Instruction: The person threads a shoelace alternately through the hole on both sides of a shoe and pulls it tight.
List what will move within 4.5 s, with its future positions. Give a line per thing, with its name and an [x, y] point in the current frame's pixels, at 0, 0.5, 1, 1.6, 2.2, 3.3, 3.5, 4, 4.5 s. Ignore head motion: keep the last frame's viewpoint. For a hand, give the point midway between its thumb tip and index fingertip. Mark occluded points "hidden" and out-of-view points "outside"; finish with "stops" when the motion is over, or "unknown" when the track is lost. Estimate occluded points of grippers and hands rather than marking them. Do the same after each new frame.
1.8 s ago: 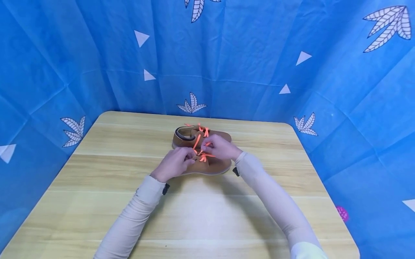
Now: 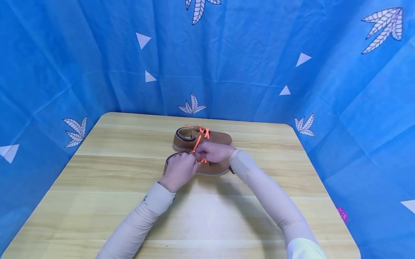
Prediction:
left hand: [193, 167] [192, 171] [182, 204] unknown
right hand: [196, 159] [211, 161] [212, 162] [213, 162] [213, 161] [196, 150] [192, 150] [188, 149] [213, 161]

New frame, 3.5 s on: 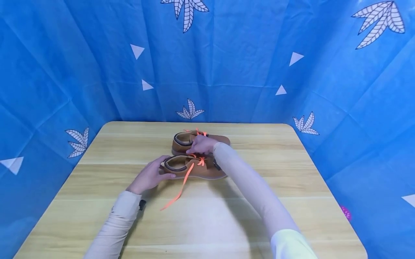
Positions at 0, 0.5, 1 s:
right hand: [189, 154] [185, 153] [211, 163]

